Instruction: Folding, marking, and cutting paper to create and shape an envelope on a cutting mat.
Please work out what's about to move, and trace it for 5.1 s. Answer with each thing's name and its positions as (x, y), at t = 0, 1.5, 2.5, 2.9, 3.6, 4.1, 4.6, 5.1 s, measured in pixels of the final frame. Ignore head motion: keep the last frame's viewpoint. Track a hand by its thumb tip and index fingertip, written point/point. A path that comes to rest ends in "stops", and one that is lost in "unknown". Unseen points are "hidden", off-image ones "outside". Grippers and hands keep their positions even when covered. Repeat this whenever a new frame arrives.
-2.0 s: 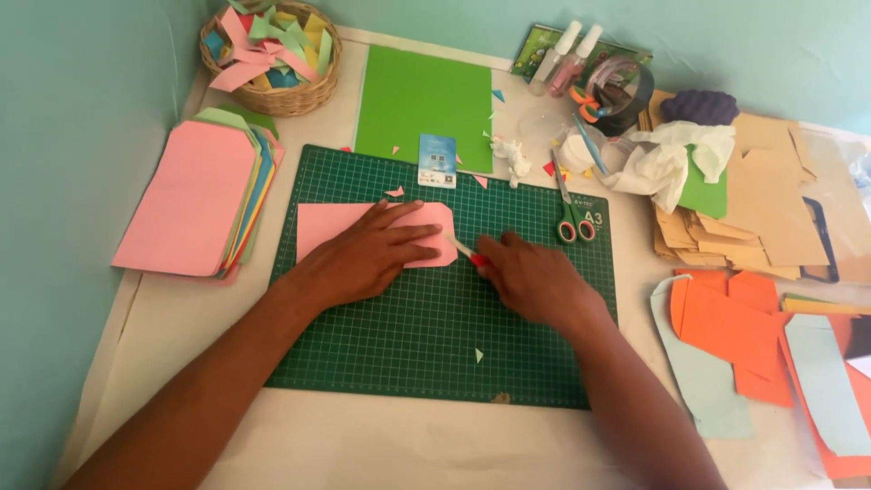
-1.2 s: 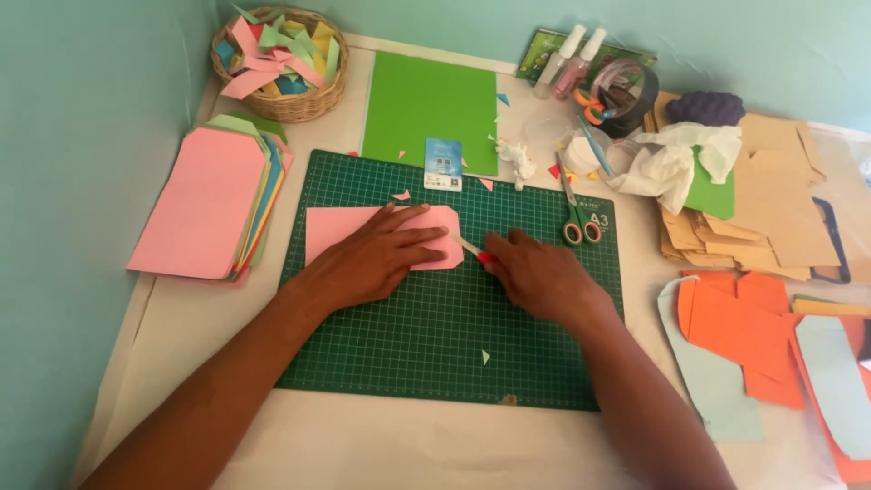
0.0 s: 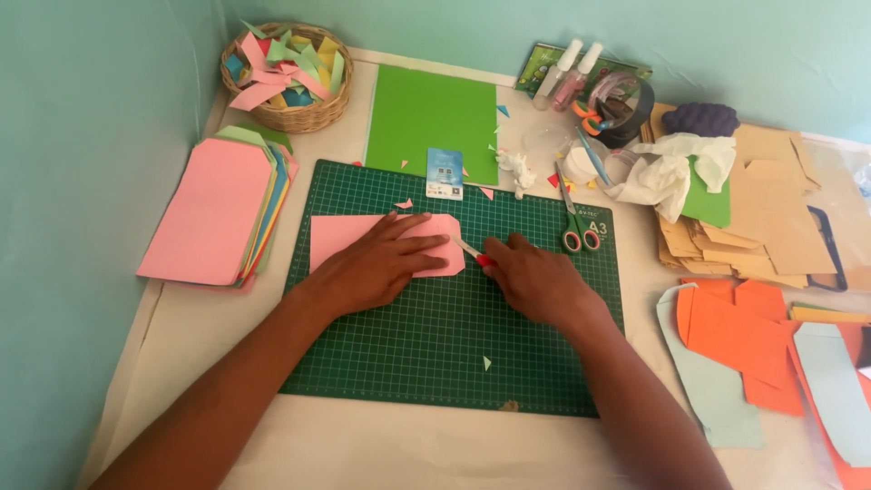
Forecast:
red utility knife: (494, 268) (491, 259) (486, 250) (486, 250) (513, 238) (520, 217) stops
left hand: (412, 270)/(445, 267) (411, 271)/(445, 267) (411, 271)/(445, 267) (411, 270)/(444, 266) (412, 272)/(440, 273) (411, 269)/(439, 271) (414, 264)/(439, 260) (403, 210)/(408, 204)
right hand: (493, 270)/(492, 266) (484, 260)/(481, 255) (481, 250)/(483, 247) (482, 250)/(489, 247) (511, 240)/(525, 241) (515, 218)/(531, 222) (479, 232)/(485, 236) (478, 236)/(483, 243)

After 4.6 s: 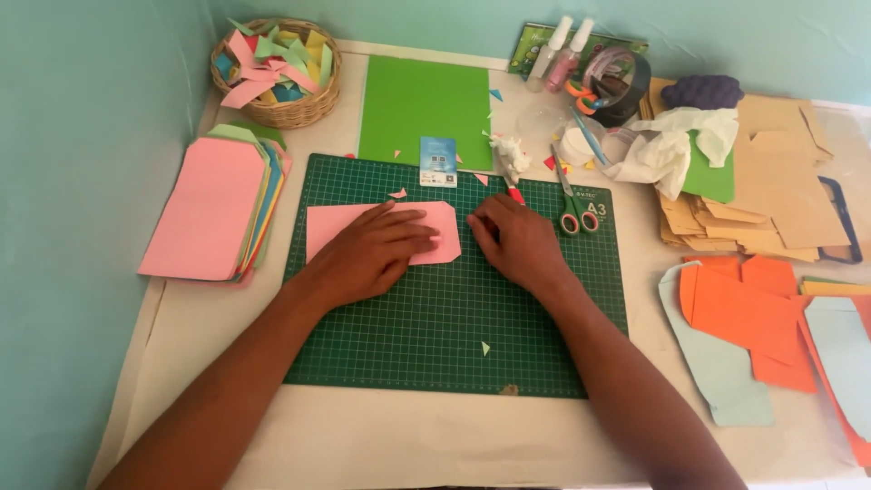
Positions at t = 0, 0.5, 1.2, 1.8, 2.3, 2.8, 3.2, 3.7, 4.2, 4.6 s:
red utility knife: (517, 199) (517, 199) (517, 199) (517, 199) (518, 203) (508, 197) (508, 194) (506, 195) (499, 197) (497, 198)
small pink paper scrap: (397, 193) (400, 186) hidden hidden (286, 92) stops
left hand: (410, 253)/(435, 248) (399, 201)/(403, 194) (301, 55)/(312, 63) (268, 57)/(263, 37) (417, 252)/(421, 236) (420, 256)/(425, 240) (419, 256)/(426, 240) (415, 256)/(422, 237) (422, 255)/(432, 239) (414, 252)/(421, 231)
right hand: (474, 219)/(481, 222) (474, 223)/(479, 229) (476, 218)/(483, 225) (493, 205)/(496, 201) (513, 205)/(518, 196) (507, 204)/(507, 198) stops

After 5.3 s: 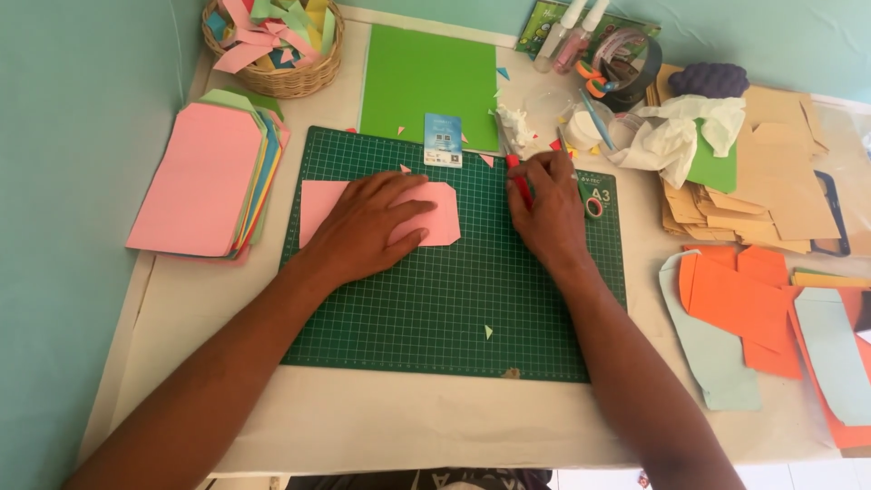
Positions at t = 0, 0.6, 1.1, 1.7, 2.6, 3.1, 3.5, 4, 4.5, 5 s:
blue plastic card: (442, 140) (444, 136) (467, 183) (466, 185) (469, 212) (472, 219) (473, 216) (473, 212) (469, 182) (473, 184)
right hand: (514, 184)/(514, 177) (427, 155)/(471, 118) (478, 198)/(469, 172) (463, 196)/(472, 173) (468, 223)/(465, 199) (469, 231)/(464, 210) (471, 230)/(467, 207) (469, 223)/(470, 204) (467, 194)/(477, 174) (468, 193)/(480, 177)

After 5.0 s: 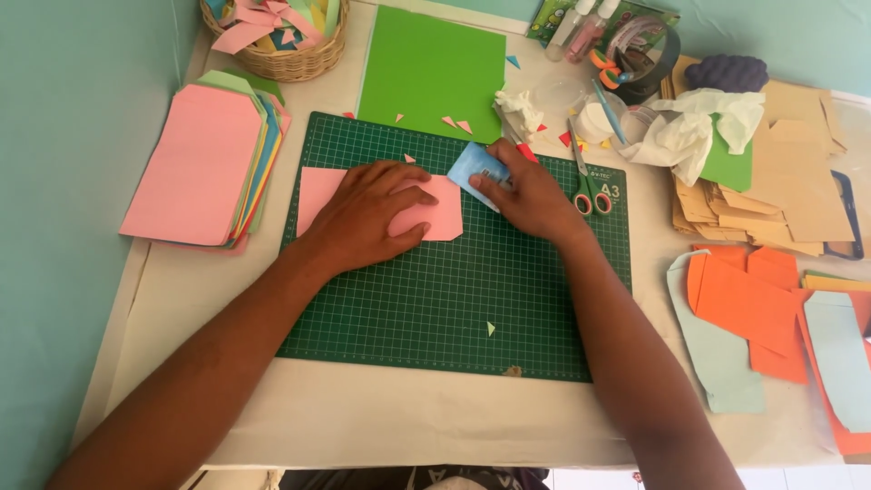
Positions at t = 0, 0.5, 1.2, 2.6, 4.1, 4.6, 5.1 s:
blue plastic card: (479, 174) (477, 212) (477, 215) (477, 176) (475, 200) (473, 160) (491, 135)
right hand: (474, 183)/(487, 167) (471, 223)/(470, 199) (473, 228)/(467, 205) (473, 181)/(482, 167) (470, 211)/(472, 188) (468, 168)/(481, 147) (502, 149)/(511, 116)

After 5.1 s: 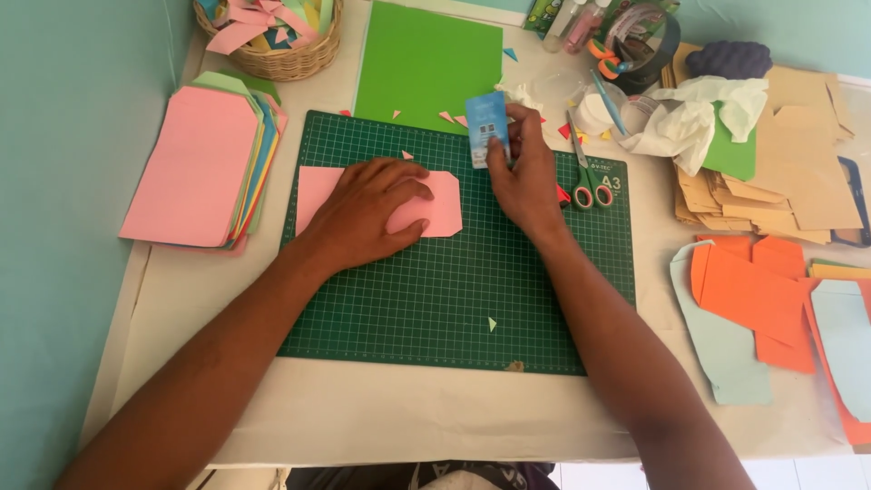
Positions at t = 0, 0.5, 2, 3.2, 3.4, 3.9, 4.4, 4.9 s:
blue plastic card: (487, 129) (467, 124) (461, 128) stops
thin blue glue brush: (608, 103) (608, 103) (648, 84) (640, 104) (645, 104) (669, 99) (507, 147) (497, 169)
right hand: (500, 144)/(507, 109) (473, 154)/(494, 109) (632, 94)/(642, 72) (648, 91)/(638, 105) (653, 90)/(639, 101) (682, 87)/(663, 99) (489, 149)/(491, 147) (477, 176)/(477, 169)

